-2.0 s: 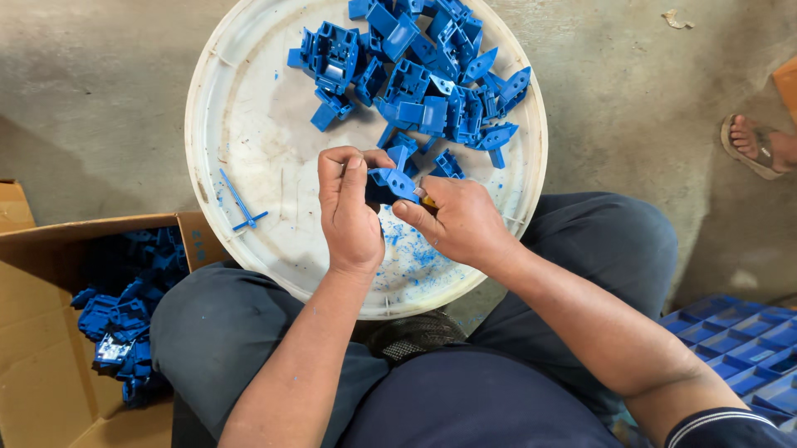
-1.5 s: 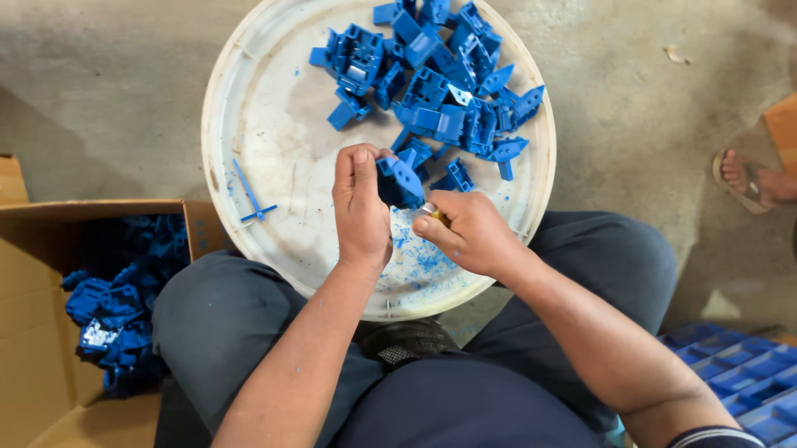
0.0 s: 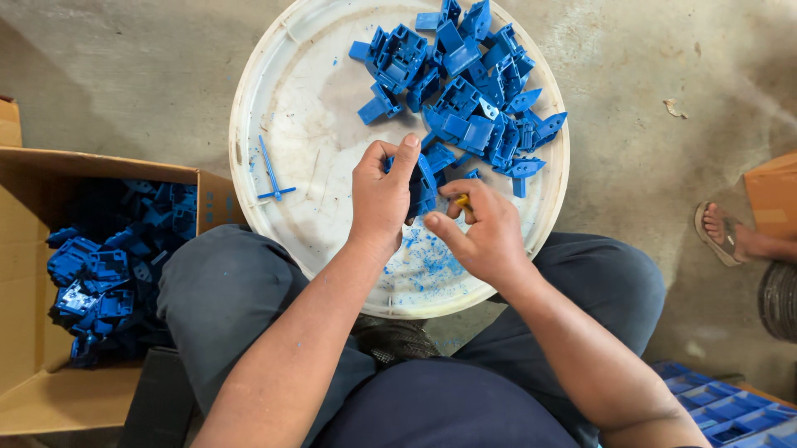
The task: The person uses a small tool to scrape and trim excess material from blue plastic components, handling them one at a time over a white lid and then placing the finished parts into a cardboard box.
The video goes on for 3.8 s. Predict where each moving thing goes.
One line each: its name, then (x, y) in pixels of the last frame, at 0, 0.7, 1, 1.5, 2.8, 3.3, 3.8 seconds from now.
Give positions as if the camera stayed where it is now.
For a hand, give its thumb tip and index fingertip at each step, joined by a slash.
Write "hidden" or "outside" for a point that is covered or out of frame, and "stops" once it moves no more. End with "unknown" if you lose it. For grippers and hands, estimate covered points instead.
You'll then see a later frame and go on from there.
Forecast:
blue plastic component: (420, 185) (423, 187) (423, 184) (437, 184) (388, 180) (388, 174) (387, 173)
yellow utility knife: (462, 202) (467, 208) (470, 219) (468, 203) (412, 206) (404, 204) (400, 206)
left hand: (412, 139)/(409, 166) (430, 147)/(407, 175) (416, 138)/(402, 166) (424, 150)/(428, 159) (386, 147)/(380, 151) (376, 146)/(371, 153) (375, 137)/(370, 151)
right hand: (425, 221)/(446, 193) (437, 205)/(448, 202) (438, 214)/(457, 214) (443, 180)/(443, 173) (415, 218)/(411, 224) (407, 221)/(408, 224) (409, 229)/(398, 201)

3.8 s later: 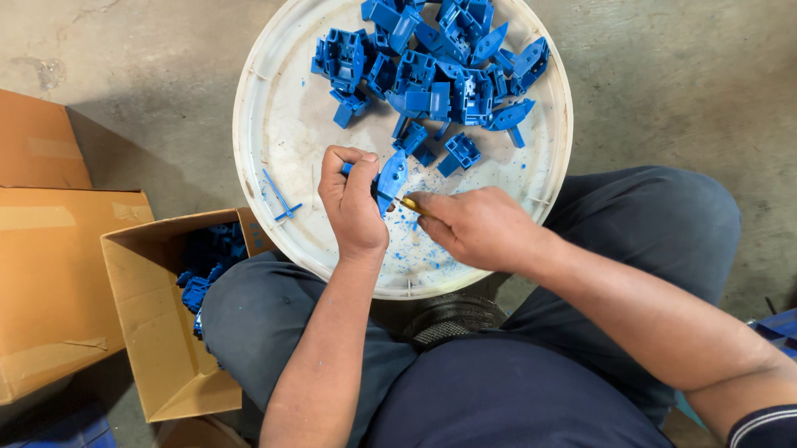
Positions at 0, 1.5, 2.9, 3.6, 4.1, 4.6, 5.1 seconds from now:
blue plastic component: (390, 179) (385, 181) (418, 161) (422, 169) (398, 180) stops
yellow utility knife: (413, 205) (417, 211) (482, 211) (478, 212) (444, 203) (443, 204) (436, 206)
left hand: (368, 152)/(368, 165) (363, 159)/(364, 167) (416, 149)/(408, 131) (407, 157)/(404, 152) (381, 160)/(380, 159) (386, 159)/(386, 162) (381, 164)/(381, 167)
right hand: (426, 225)/(413, 200) (420, 218)/(407, 225) (461, 175)/(456, 191) (456, 197)/(435, 177) (453, 213)/(430, 186) (443, 217)/(422, 188) (443, 221)/(422, 192)

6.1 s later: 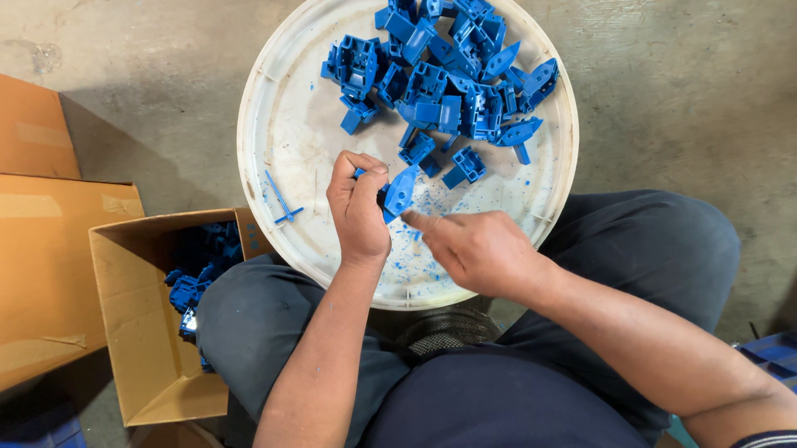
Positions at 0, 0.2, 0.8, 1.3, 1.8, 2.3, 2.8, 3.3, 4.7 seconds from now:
blue plastic component: (397, 194) (395, 196) (410, 192) (423, 193) (436, 226) (407, 225) (427, 252) (427, 255) (421, 243)
yellow utility knife: hidden hidden (449, 198) (453, 175) (466, 200) (469, 233) (454, 263) (449, 263) (462, 245)
left hand: (378, 172)/(377, 177) (375, 174)/(374, 179) (401, 184)/(394, 190) (407, 186)/(410, 187) (457, 263)/(436, 219) (437, 256)/(417, 208) (443, 286)/(443, 240) (447, 287)/(444, 242) (459, 268)/(436, 228)
right hand: (432, 241)/(407, 212) (433, 231)/(411, 203) (460, 215)/(449, 194) (443, 195)/(441, 195) (461, 222)/(452, 211) (482, 242)/(473, 241) (463, 271)/(459, 253) (456, 273)/(458, 255) (469, 252)/(462, 240)

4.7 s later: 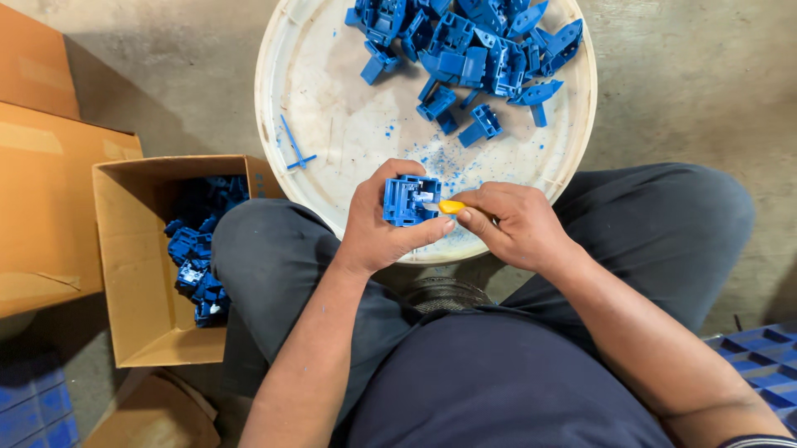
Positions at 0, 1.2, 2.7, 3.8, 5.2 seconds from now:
yellow utility knife: (452, 207) (442, 207) (444, 200) stops
left hand: (448, 227)/(427, 186) (449, 223)/(428, 189) (444, 217)/(424, 182) (459, 213)/(427, 177) (450, 209)/(427, 176)
right hand: (459, 214)/(452, 203) (451, 217)/(450, 201) (450, 210)/(443, 187) (455, 202)/(449, 200) (456, 211)/(445, 187)

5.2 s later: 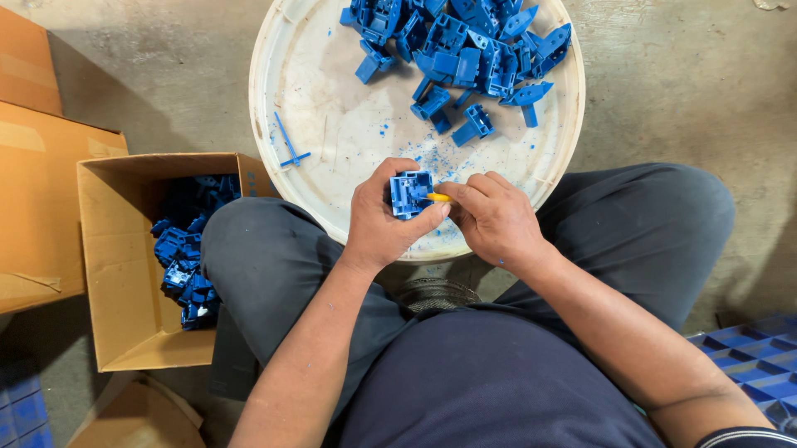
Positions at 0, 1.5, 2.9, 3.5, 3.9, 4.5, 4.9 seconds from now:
blue plastic component: (411, 194) (407, 207) (407, 211) (400, 190) (406, 195) (405, 194) (428, 205)
yellow utility knife: (440, 197) (429, 220) (431, 218) (425, 199) (431, 205) (432, 207) (450, 181)
left hand: (445, 209)/(423, 177) (430, 233)/(424, 197) (427, 237)/(425, 199) (429, 216)/(419, 177) (435, 222)/(424, 186) (433, 226)/(421, 189) (450, 247)/(443, 202)
right hand: (450, 212)/(440, 188) (441, 230)/(437, 213) (440, 230)/(439, 208) (441, 211)/(437, 195) (442, 214)/(436, 203) (439, 214)/(441, 215) (431, 220)/(434, 176)

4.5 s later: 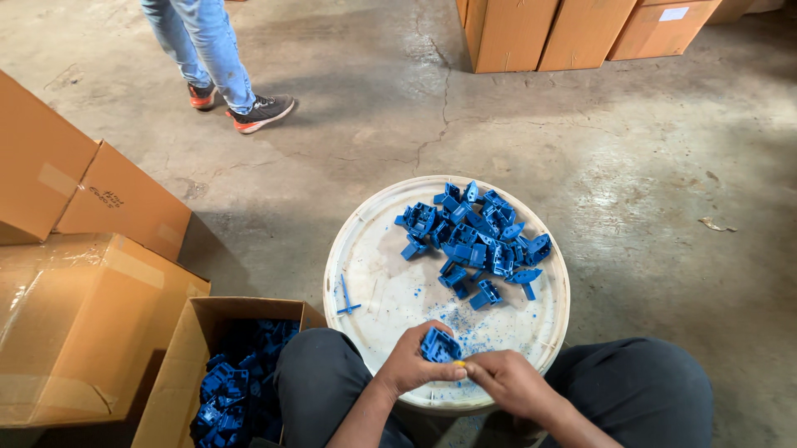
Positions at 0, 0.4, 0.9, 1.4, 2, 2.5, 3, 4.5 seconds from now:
blue plastic component: (440, 347) (458, 362) (459, 366) (454, 362) (454, 364) (455, 360) (455, 365) (452, 354)
yellow utility knife: (461, 363) (475, 344) (470, 346) (470, 343) (470, 345) (468, 344) (470, 345) (477, 341)
left hand: (461, 375)/(452, 346) (476, 398)/(469, 359) (476, 400)/(473, 361) (472, 394)/(463, 359) (472, 395)/(462, 358) (473, 391)/(465, 355) (473, 399)/(469, 358) (471, 378)/(456, 341)
right hand: (466, 369)/(468, 373) (460, 376)/(462, 340) (461, 376)/(466, 355) (459, 365)/(463, 352) (459, 366)/(463, 350) (457, 370)/(461, 352) (456, 375)/(461, 353) (458, 360)/(462, 336)

